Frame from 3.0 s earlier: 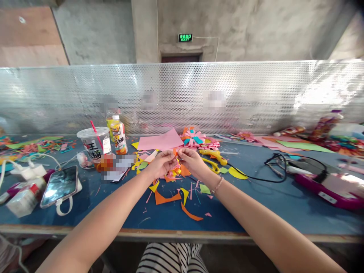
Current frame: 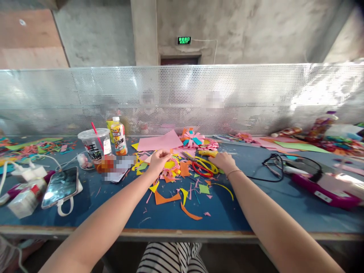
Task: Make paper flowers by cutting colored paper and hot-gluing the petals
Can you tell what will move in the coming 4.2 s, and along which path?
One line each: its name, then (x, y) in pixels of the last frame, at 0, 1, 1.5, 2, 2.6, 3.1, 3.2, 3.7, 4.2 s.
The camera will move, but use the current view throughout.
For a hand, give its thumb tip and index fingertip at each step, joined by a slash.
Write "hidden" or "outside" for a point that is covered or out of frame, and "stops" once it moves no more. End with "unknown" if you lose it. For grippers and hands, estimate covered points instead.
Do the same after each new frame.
yellow hot glue gun: (212, 154) (194, 141) (194, 141) (208, 148) (229, 157) stops
small orange paper strip: (169, 152) (170, 152) (170, 152) (170, 151) (175, 152) (177, 151) (177, 151) (183, 149) (184, 151)
left hand: (173, 154)/(170, 156) (173, 156)/(171, 157) (172, 155)/(170, 156) (172, 154)/(169, 155) (176, 156)/(175, 157) (177, 156)/(179, 154) (178, 156)/(179, 154) (169, 162)/(168, 157) (166, 161)/(161, 162)
right hand: (209, 157)/(216, 157) (196, 149)/(199, 145) (196, 150)/(200, 143) unknown

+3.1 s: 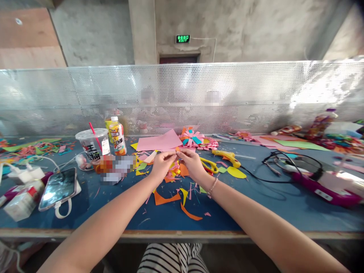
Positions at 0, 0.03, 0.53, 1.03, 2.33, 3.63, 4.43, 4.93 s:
yellow, pink and orange paper flower: (172, 170) (172, 170) (170, 166) (170, 165) (168, 156) stops
small orange paper strip: (177, 151) (177, 151) (183, 149) (184, 150) (190, 145) hidden hidden hidden
left hand: (177, 156)/(178, 154) (177, 156)/(179, 154) (169, 162)/(168, 156) (166, 161)/(161, 162) (166, 157)/(162, 146) (163, 152)/(162, 146) (163, 153)/(160, 144) (164, 152)/(160, 143)
right hand: (178, 153)/(177, 153) (178, 152)/(177, 153) (183, 150)/(183, 151) (184, 152)/(185, 153) (191, 146)/(193, 147) (177, 156)/(179, 155) stops

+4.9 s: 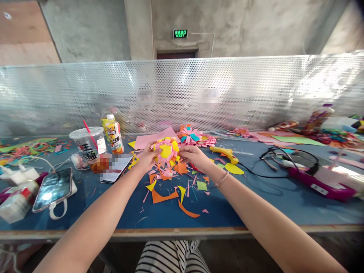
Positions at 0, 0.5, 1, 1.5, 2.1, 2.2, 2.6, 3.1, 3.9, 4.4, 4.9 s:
yellow hot glue gun: (226, 153) (226, 153) (226, 153) (226, 153) (226, 153) (226, 153) (226, 153) (226, 153) (226, 153) (225, 153) (206, 137)
yellow, pink and orange paper flower: (166, 152) (166, 151) (166, 148) (164, 149) (166, 150) (166, 150) (166, 149) (166, 148) (167, 154) (170, 172) (170, 172)
left hand: (162, 150)/(158, 141) (162, 149)/(157, 140) (163, 149)/(159, 141) (160, 149)/(157, 144) (161, 149)/(156, 144) (161, 149)/(156, 144) (161, 150)/(157, 144) (161, 148)/(157, 144) (158, 152)/(163, 150) (173, 164)/(167, 164) (172, 167)/(171, 167)
right hand: (178, 154)/(176, 153) (179, 154)/(177, 151) (177, 158)/(174, 153) (183, 155)/(174, 152) (183, 156)/(175, 153) (183, 156)/(174, 153) (183, 156)/(174, 155) (185, 152)/(179, 144) (197, 142)/(195, 144) (222, 156)/(228, 157) (204, 146)/(206, 142)

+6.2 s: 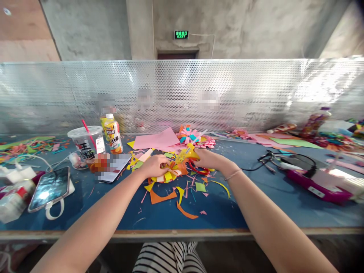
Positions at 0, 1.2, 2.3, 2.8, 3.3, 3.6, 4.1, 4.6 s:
yellow hot glue gun: (187, 154) (188, 155) (231, 153) stops
red and yellow scissors: (197, 168) (197, 168) (197, 168) (197, 147) (181, 149) (178, 151) (175, 152) (174, 153)
left hand: (168, 168)/(169, 168) (168, 168)/(170, 168) (161, 157)/(158, 155) (169, 171)/(164, 159) (172, 174)/(167, 160) (171, 174)/(166, 161) (171, 174)/(169, 168) (170, 172)/(169, 171)
right hand: (196, 162)/(194, 158) (198, 161)/(196, 158) (203, 159)/(209, 162) (199, 153)/(199, 153) (173, 160)/(176, 158) (175, 163)/(176, 161) (172, 166)/(173, 163) (172, 166)/(171, 162)

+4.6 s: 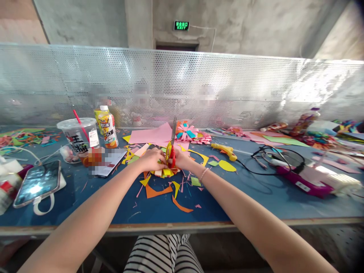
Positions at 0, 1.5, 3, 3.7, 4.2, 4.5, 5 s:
red and yellow scissors: (172, 147) (172, 147) (195, 137) (196, 148) (199, 156) stops
yellow paper circle: (227, 166) (227, 166) (227, 166) (227, 166) (227, 166) (228, 166) (197, 142)
left hand: (166, 166)/(166, 166) (164, 166)/(165, 166) (163, 161)/(164, 158) (143, 150)/(145, 146) (146, 152)/(148, 153) (146, 152)/(147, 153) (157, 150)/(159, 149)
right hand: (169, 161)/(168, 157) (169, 160)/(169, 157) (194, 145)/(194, 145) (204, 154)/(203, 150) (223, 156)/(220, 153) (227, 169)/(224, 162) (202, 143)/(197, 139)

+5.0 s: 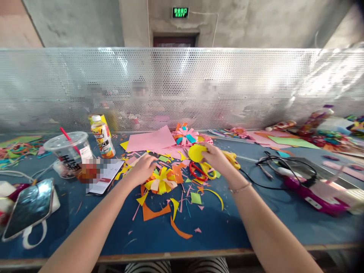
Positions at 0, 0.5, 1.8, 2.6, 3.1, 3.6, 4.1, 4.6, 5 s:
red and yellow scissors: (199, 168) (199, 168) (195, 165) (181, 159) (174, 168) (174, 168) (174, 172) (173, 172) (185, 164)
yellow paper circle: (197, 153) (161, 175) (154, 162) (148, 156) (152, 160) (152, 160) (147, 159) (150, 161) (147, 158)
left hand: (154, 162)/(156, 161) (154, 167)/(158, 164) (153, 166)/(152, 168) (150, 162)/(150, 158) (153, 165)/(153, 164) (151, 164)/(150, 166) (145, 159)/(144, 162) (148, 161)/(148, 164) (146, 160)/(145, 160)
right hand: (202, 154)/(196, 149) (167, 171)/(166, 167) (195, 167)/(198, 163) (177, 163)/(181, 158) (171, 172)/(172, 169) (170, 172)/(175, 171) (168, 173)/(175, 174) (168, 173)/(172, 173) (185, 165)/(189, 164)

